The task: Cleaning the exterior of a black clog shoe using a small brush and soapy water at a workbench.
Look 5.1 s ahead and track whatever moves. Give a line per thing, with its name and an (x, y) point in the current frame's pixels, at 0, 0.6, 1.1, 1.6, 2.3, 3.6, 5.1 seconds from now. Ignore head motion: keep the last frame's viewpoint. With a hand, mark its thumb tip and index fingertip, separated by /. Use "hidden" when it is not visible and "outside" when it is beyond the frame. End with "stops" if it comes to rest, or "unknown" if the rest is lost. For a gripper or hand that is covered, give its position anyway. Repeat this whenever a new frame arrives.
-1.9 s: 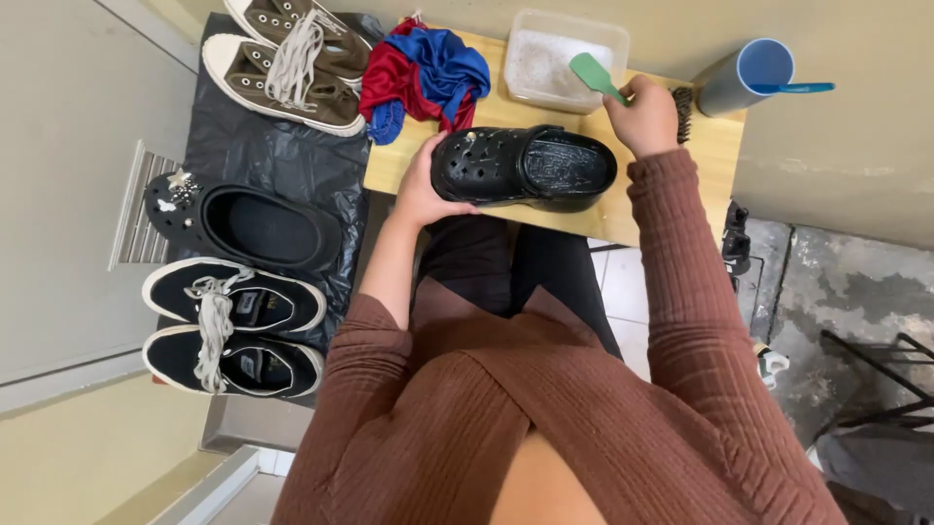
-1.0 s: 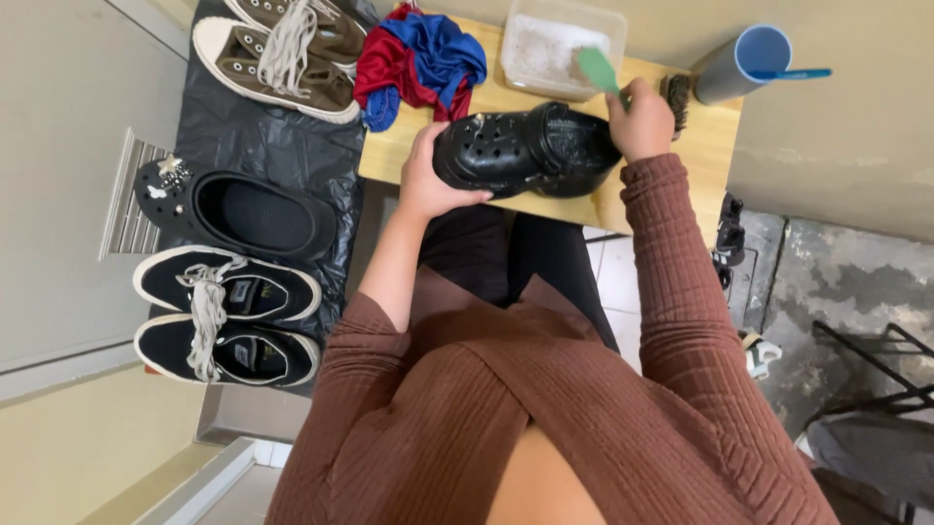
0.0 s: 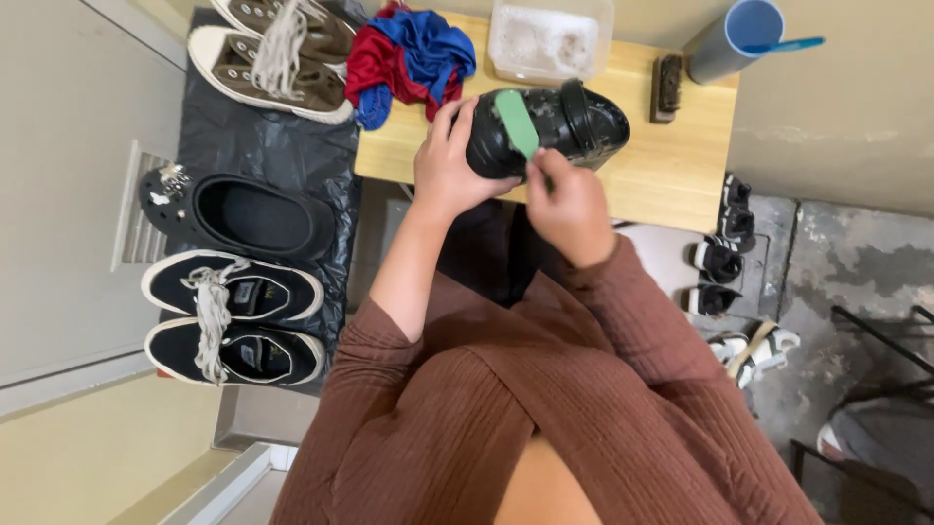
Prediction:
black platform clog: (547, 128) (551, 129) (549, 134) (551, 133) (546, 124) (540, 123) (524, 125)
green scrub brush: (522, 137) (550, 122) (570, 128) (554, 139) (534, 148) (509, 141) (629, 118)
left hand: (518, 176)/(476, 101) (515, 176)/(495, 99) (514, 178)/(500, 111) (515, 174)/(503, 107) (506, 168)/(489, 96) (502, 166)/(479, 100) (468, 172)/(450, 98)
right hand: (531, 169)/(531, 161) (547, 153)/(556, 159) (570, 160)/(581, 162) (554, 182)/(562, 161) (527, 199)/(539, 186) (522, 183)/(523, 154) (652, 140)/(649, 133)

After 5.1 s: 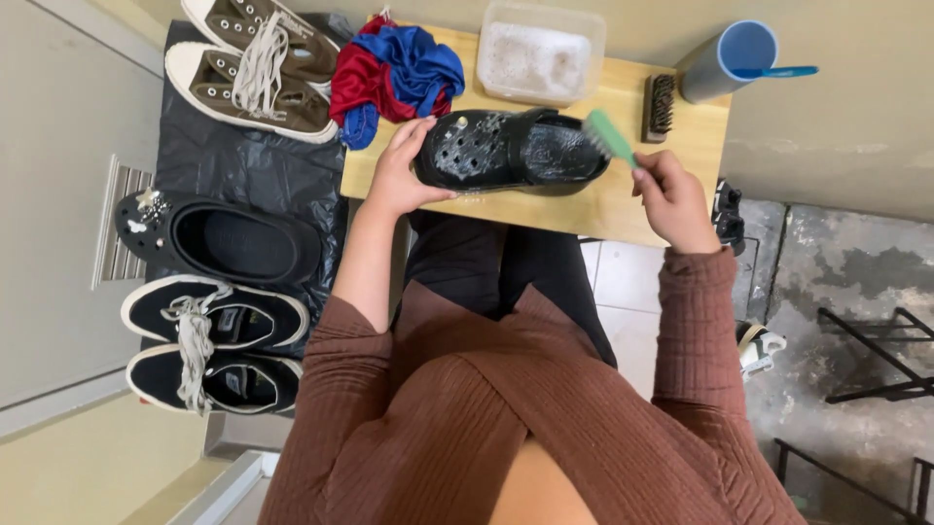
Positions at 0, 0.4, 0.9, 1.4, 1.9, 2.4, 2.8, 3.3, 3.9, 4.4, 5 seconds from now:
black platform clog: (511, 150) (519, 158) (527, 160) (530, 156) (530, 157) (532, 157) (533, 152) (519, 160) stops
green scrub brush: (617, 146) (565, 149) (583, 165) (483, 203) (508, 189) (537, 192) (517, 156) (521, 130) (529, 133) (554, 117) (537, 129)
left hand: (454, 196)/(434, 123) (487, 210)/(452, 110) (484, 199)/(451, 116) (475, 188)/(450, 121) (478, 198)/(450, 121) (473, 205)/(451, 124) (476, 202)/(453, 122) (476, 200)/(469, 123) stops
right hand: (640, 170)/(637, 162) (576, 159)/(581, 157) (596, 175)/(600, 174) (497, 220)/(502, 221) (520, 211)/(524, 219) (556, 209)/(560, 237) (528, 177)/(534, 178) (527, 130)/(540, 145) (532, 134)/(558, 148) (564, 125)/(575, 138) (544, 133)/(566, 146)

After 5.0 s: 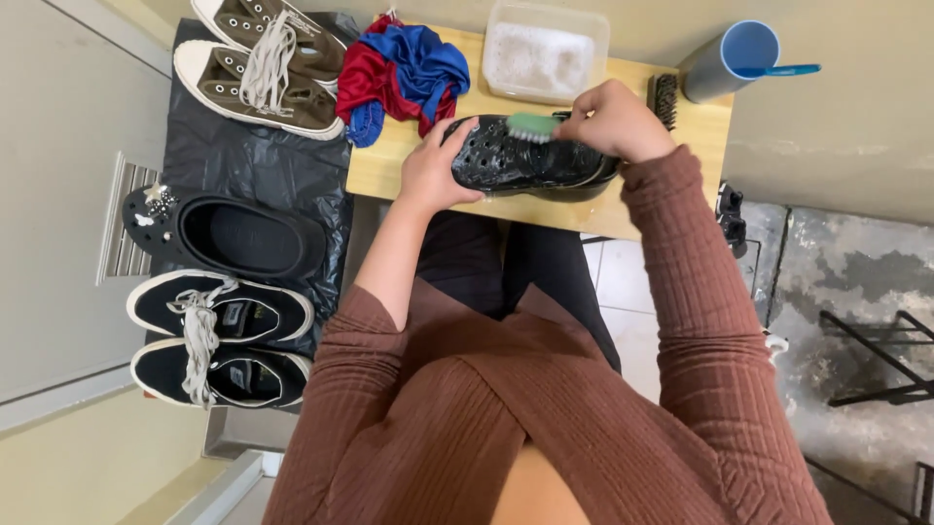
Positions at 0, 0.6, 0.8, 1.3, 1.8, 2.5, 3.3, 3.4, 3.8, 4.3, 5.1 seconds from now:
green scrub brush: (544, 127) (547, 123) (544, 124) (543, 191) (526, 191) (581, 195) (557, 172) (551, 168) (583, 73) (596, 70) (638, 97)
left hand: (481, 197)/(477, 120) (480, 197)/(476, 120) (480, 198)/(476, 120) (481, 200)/(477, 120) (478, 202)/(476, 122) (478, 203)/(475, 121) (493, 200)/(441, 121) (494, 194)/(440, 120) (480, 208)/(436, 120) (493, 201)/(458, 136) (484, 189)/(449, 138)
right hand: (551, 131)/(573, 143) (552, 126)/(577, 137) (547, 128)/(561, 142) (565, 193)/(574, 205) (543, 199)/(558, 201) (601, 208)/(609, 206) (559, 194)/(572, 199) (546, 192)/(563, 197) (589, 89)/(597, 89) (602, 89)/(613, 90) (650, 121)/(651, 124)

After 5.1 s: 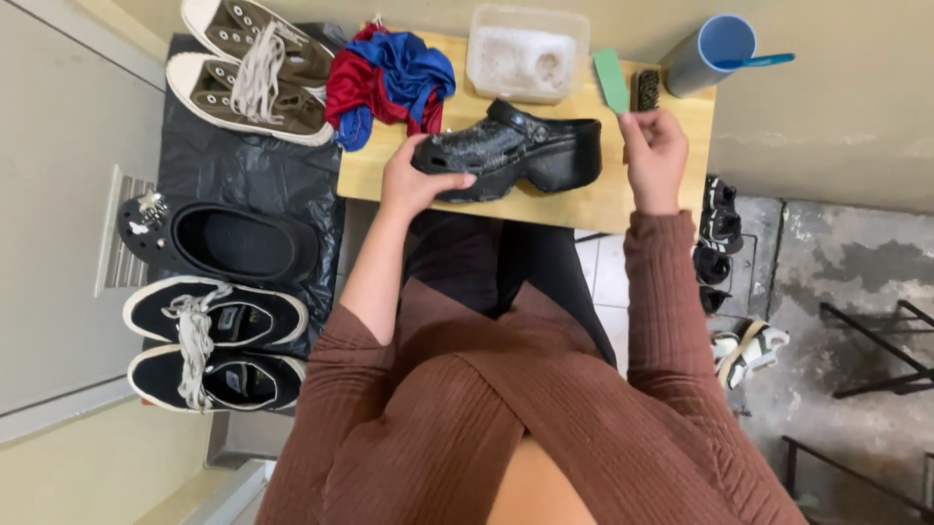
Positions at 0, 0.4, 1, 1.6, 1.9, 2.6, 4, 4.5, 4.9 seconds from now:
green scrub brush: (614, 90) (583, 169) (553, 167) (559, 160) (563, 165) (579, 163) (591, 151) stops
left hand: (468, 186)/(432, 138) (475, 163)/(434, 140) (473, 172)/(430, 136) stops
right hand: (628, 113)/(629, 116) (595, 187)/(604, 199) (562, 192)/(568, 198) (557, 181)/(567, 192) (562, 187)/(571, 198) (577, 182)/(584, 190) (586, 173)/(590, 183) stops

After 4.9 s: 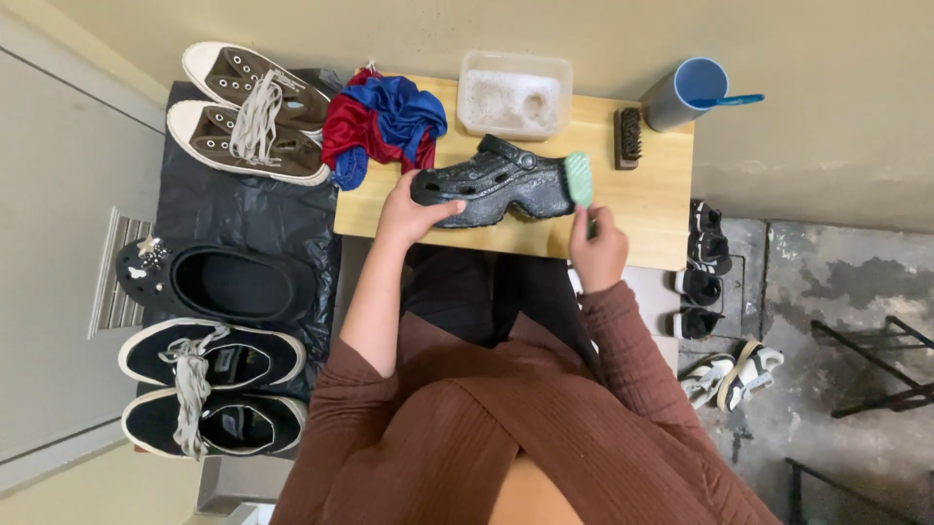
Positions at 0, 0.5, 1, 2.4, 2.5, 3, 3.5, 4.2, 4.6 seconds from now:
green scrub brush: (582, 191) (577, 194) (540, 215) (593, 186) (559, 206) (593, 187) (568, 198) (594, 187) (552, 208)
right hand: (578, 211)/(584, 217) (575, 214)/(580, 217) (542, 235)/(550, 239) (590, 206)/(594, 212) (555, 226)/(565, 231) (591, 207)/(594, 214) (564, 220)/(573, 222) (581, 213)/(587, 219) (554, 229)/(564, 234)

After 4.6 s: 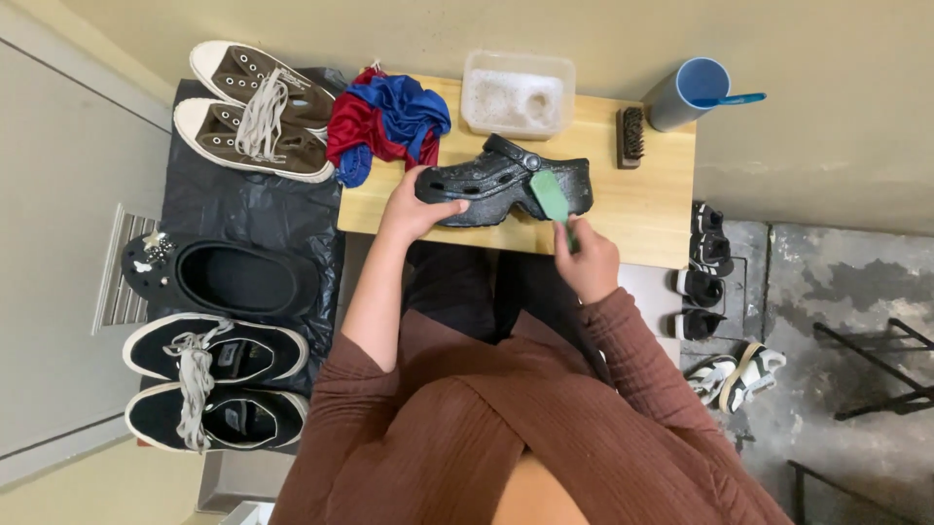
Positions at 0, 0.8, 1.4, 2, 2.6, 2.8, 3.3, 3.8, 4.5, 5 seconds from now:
green scrub brush: (555, 206) (585, 180) (578, 191) (582, 190) (578, 187) (593, 175) (552, 211) (577, 202) (559, 215) (572, 192)
right hand: (556, 226)/(566, 232) (582, 201)/(585, 208) (573, 211)/(580, 215) (577, 212)/(582, 218) (574, 206)/(578, 212) (592, 193)/(595, 202) (552, 232)/(562, 237) (573, 224)/(576, 230) (561, 237)/(568, 238) (570, 212)/(572, 216)

